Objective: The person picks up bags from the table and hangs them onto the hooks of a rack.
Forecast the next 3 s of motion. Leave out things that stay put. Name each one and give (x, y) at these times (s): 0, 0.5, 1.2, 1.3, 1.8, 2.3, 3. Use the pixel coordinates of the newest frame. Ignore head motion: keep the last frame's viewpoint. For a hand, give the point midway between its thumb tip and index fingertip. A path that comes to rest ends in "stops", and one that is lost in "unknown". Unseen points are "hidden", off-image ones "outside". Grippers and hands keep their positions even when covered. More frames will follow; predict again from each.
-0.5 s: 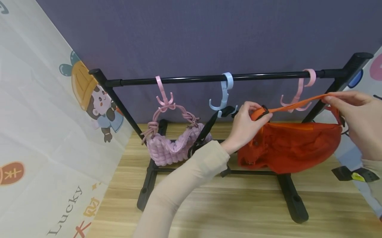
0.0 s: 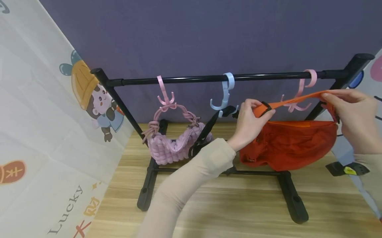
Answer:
orange waist bag: (290, 143) (288, 146) (287, 151) (287, 151) (285, 151) (286, 147) (284, 142)
left hand: (271, 108) (269, 112) (269, 116) (269, 117) (270, 122) (270, 126) (264, 128)
right hand: (329, 91) (323, 93) (320, 100) (320, 101) (316, 104) stops

